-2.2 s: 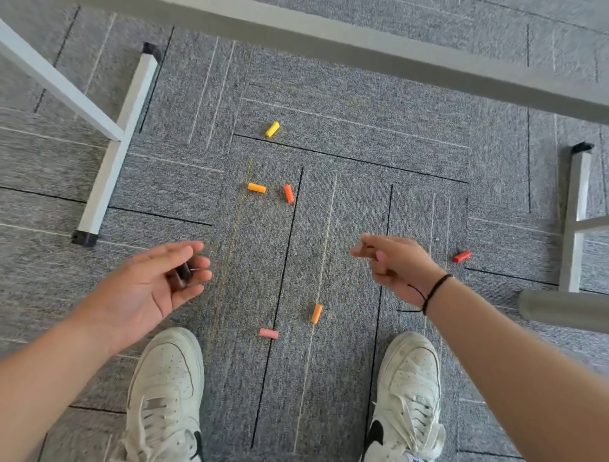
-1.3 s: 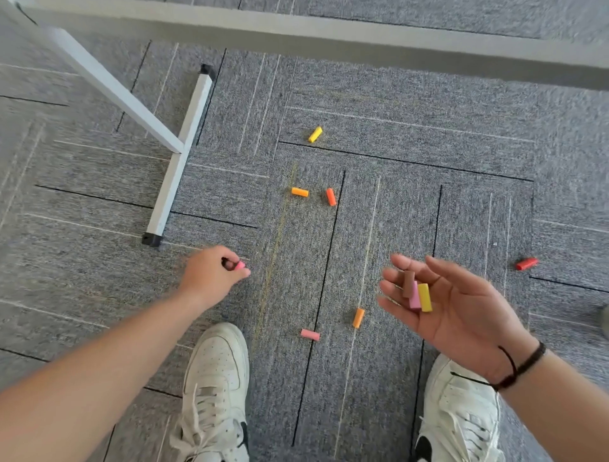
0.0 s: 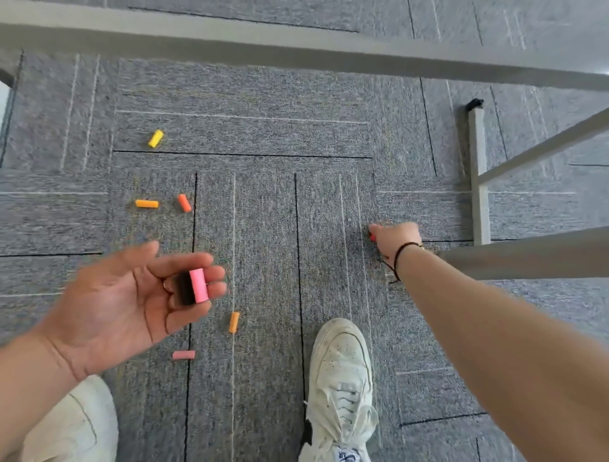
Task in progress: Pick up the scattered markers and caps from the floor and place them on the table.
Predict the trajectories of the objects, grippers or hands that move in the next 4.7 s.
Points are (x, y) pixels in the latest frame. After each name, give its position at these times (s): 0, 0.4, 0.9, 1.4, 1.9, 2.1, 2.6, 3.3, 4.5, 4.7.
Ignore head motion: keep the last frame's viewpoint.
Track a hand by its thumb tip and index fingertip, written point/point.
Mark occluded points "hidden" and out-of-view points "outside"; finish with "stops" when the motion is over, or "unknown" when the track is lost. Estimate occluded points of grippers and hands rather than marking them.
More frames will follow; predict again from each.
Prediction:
light orange marker cap: (234, 322) (234, 322) (234, 322) (234, 322) (234, 322) (234, 322) (232, 326) (183, 288) (246, 257) (245, 251)
dusty pink marker cap: (184, 354) (184, 354) (184, 354) (174, 343) (162, 328) (123, 329) (129, 310) (77, 302) hidden hidden
red marker cap: (372, 236) (316, 246) (239, 277) (211, 292) (235, 296) (240, 297) (211, 296) (155, 293) (226, 261) (225, 253)
bright pink marker cap: (199, 285) (180, 297) (116, 336) hidden hidden hidden (110, 312) (50, 306) hidden hidden
black marker cap: (187, 288) (168, 302) (103, 342) (102, 339) (100, 335) (100, 333) (96, 316) (35, 312) hidden hidden
lemon yellow marker cap: (321, 264) (332, 258) (262, 279) (233, 292) (259, 296) (263, 296) (235, 294) (182, 288) (246, 266) (246, 259)
light pink marker cap: (313, 269) (323, 264) (254, 289) (225, 301) (252, 304) (257, 304) hidden hidden (237, 267) (235, 261)
reddish brown marker cap: (306, 266) (316, 263) (246, 288) (220, 300) (244, 303) (250, 304) hidden hidden (234, 282) (232, 276)
left hand: (171, 248)/(230, 265) (139, 249)/(212, 271) (123, 320)/(141, 311) (190, 360)/(189, 353) (159, 329)/(175, 313) (109, 317)/(144, 304) (88, 274)/(151, 277) (5, 282)/(95, 273) (140, 206)/(145, 209) (151, 213)/(150, 215)
right hand: (378, 219)/(382, 234) (321, 241)/(303, 239) (239, 258)/(224, 259) (209, 271)/(199, 275) (237, 268)/(223, 281) (240, 274)/(228, 284) (223, 312)/(248, 322) (162, 272)/(145, 275) (228, 234)/(210, 246) (227, 226)/(207, 238)

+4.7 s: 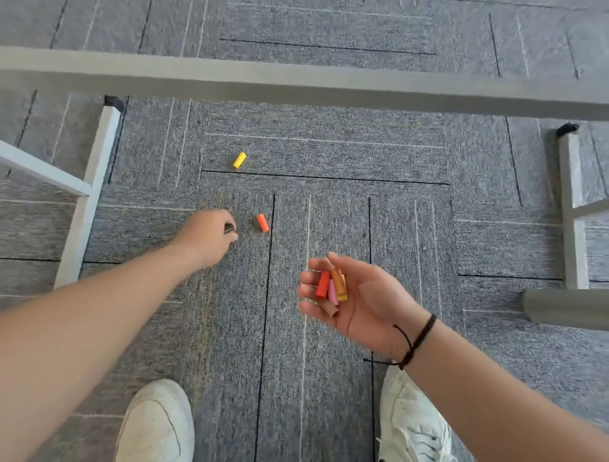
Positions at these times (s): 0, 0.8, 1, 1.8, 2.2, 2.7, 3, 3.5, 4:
yellow marker cap: (240, 160) (240, 160) (240, 160) (240, 160) (243, 180) (248, 206) (309, 257) hidden hidden
amber marker cap: hidden (102, 282) (100, 288) hidden hidden hidden (277, 273) hidden hidden
red-orange marker cap: (263, 223) (263, 229) (266, 230) (291, 244) (362, 271) (358, 270) (394, 277) hidden hidden
red marker cap: (324, 284) hidden hidden (290, 267) (369, 289) (370, 291) (413, 316) hidden hidden
black marker cap: hidden (85, 276) (84, 281) hidden hidden hidden (267, 240) hidden hidden
lemon yellow marker cap: (343, 291) hidden hidden (311, 263) (377, 292) (374, 289) (413, 303) hidden hidden
left hand: (234, 232)/(232, 233) (100, 239)/(125, 259) (102, 244)/(131, 251) (209, 211)/(214, 225) (245, 159)/(241, 149) (254, 193)/(259, 195) (310, 238)/(332, 258) unknown
right hand: (324, 256)/(305, 267) (246, 213)/(269, 216) (257, 222)/(269, 224) (283, 237)/(276, 252) (352, 264)/(352, 277) (354, 266)/(350, 280) (393, 273)/(383, 290) unknown

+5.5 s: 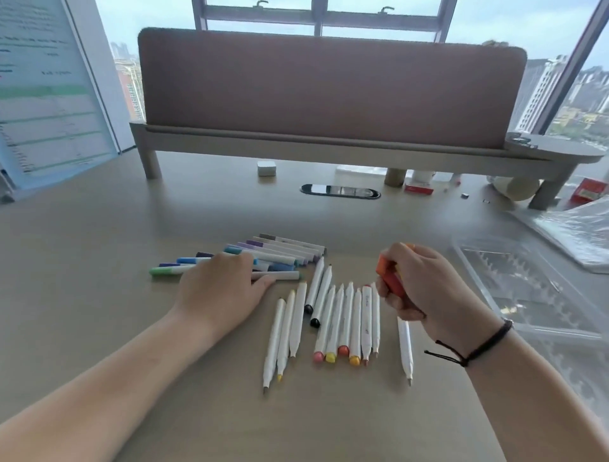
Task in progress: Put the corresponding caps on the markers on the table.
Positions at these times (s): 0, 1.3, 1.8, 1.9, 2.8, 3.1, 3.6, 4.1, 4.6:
amber marker cap: hidden hidden (267, 260) (266, 260) (252, 260) stops
red-orange marker cap: (383, 264) (332, 251) (325, 261) stops
red marker cap: (394, 283) hidden (335, 252) stops
white marker with black tip: (322, 296) (322, 296) (322, 296) (322, 296) (322, 296) (303, 287) (266, 223) (228, 221) (268, 229)
white marker with teal cap: (266, 275) (204, 251) stops
left hand: (274, 265)/(244, 281) (301, 251)/(298, 252) (293, 259)/(297, 251) (302, 279)/(309, 265) (293, 297)/(294, 294) (314, 287)/(290, 304) (269, 220)/(263, 247) (234, 228)/(241, 232) (255, 243)/(267, 245)
right hand: (382, 261)/(382, 272) (331, 253)/(337, 255) (364, 250)/(362, 246) (363, 264)/(363, 269) (340, 293)/(352, 299) (342, 286)/(351, 294) (341, 286)/(349, 292) (256, 262)/(275, 264) (336, 268)/(336, 268)

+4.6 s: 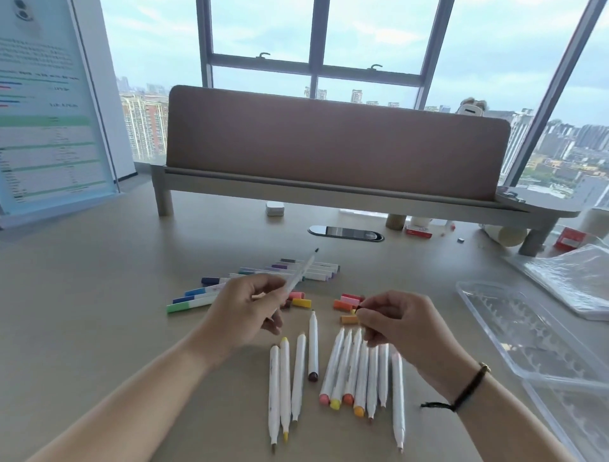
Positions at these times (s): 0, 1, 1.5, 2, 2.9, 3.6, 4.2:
black marker cap: hidden (371, 304) (364, 310) (389, 291) hidden (402, 294) (402, 294)
white marker with black tip: (298, 277) (318, 302) (311, 307) (341, 289) (368, 287) stops
white marker with dark brown tip: (313, 346) (313, 346) (313, 346) (313, 346) (313, 346) (313, 346) (347, 321)
left hand: (284, 290)/(295, 293) (302, 297)/(313, 298) (321, 317)/(316, 306) (316, 314)/(310, 285) (281, 296)/(285, 288) (263, 289)/(266, 288) (281, 303)/(288, 287)
right hand: (360, 316)/(360, 316) (361, 316)/(355, 305) (356, 319)/(346, 309) (373, 297)/(375, 294) (372, 309)/(372, 312) (323, 313)/(346, 332) (343, 294)/(348, 321)

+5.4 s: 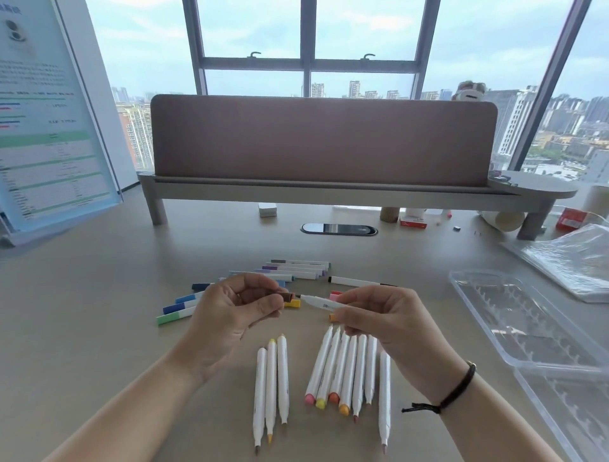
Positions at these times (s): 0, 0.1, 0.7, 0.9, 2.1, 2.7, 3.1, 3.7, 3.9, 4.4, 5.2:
dark brown marker cap: (284, 296) (286, 300) (294, 306) (294, 307) (358, 290) stops
white marker with dark brown tip: (328, 305) (326, 308) (341, 300) (342, 301) hidden (392, 310) stops
white marker with dusty pink tip: (371, 370) (371, 370) (371, 370) (371, 370) (371, 370) (371, 370) (367, 378) (354, 383) (355, 385) (373, 294) (376, 290)
left hand: (286, 301)/(282, 287) (290, 306)/(285, 290) (291, 313)/(295, 302) (291, 313)/(295, 304) (249, 279)/(255, 279) (270, 301)/(276, 300) (274, 308)/(281, 302) (270, 304)/(277, 300) (272, 306)/(279, 299) (268, 301)/(276, 293) (256, 287)/(266, 284)
right hand: (335, 315)/(336, 305) (334, 317)/(334, 306) (340, 311)/(331, 308) (340, 313)/(329, 311) (358, 307)/(351, 304) (366, 343)/(361, 346) (371, 362)/(352, 364) (356, 377)/(343, 376) (356, 385)/(344, 380) (365, 297)/(369, 289) (372, 295)/(367, 291)

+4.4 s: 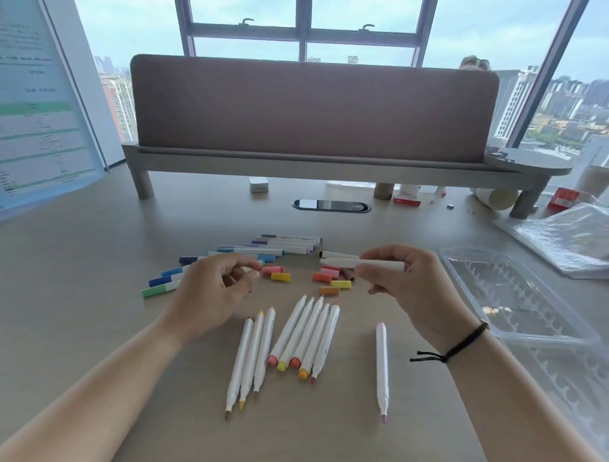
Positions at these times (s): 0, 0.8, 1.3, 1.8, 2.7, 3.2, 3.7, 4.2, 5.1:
dusty pink marker cap: (272, 270) (272, 270) (272, 270) (270, 271) (262, 277) (275, 286) (271, 291) (274, 291) (356, 271)
white marker with dusty pink tip: (364, 264) (367, 258) (371, 256) (377, 255) (323, 268) (323, 272) (317, 278) (324, 285) (378, 283)
left hand: (257, 273)/(265, 265) (245, 258)/(255, 256) (252, 260)/(255, 255) (274, 263)/(290, 263) (264, 289)/(262, 267) (272, 303)/(275, 287) (271, 304)/(274, 289) (273, 306)/(273, 285) (241, 274)/(248, 262)
right hand: (356, 269)/(360, 261) (362, 266)/(358, 263) (366, 255)/(367, 260) (365, 255)/(368, 258) (329, 277)/(316, 270) (323, 284)/(312, 283) (316, 291)/(307, 290) (316, 296)/(318, 289) (380, 278)/(389, 274)

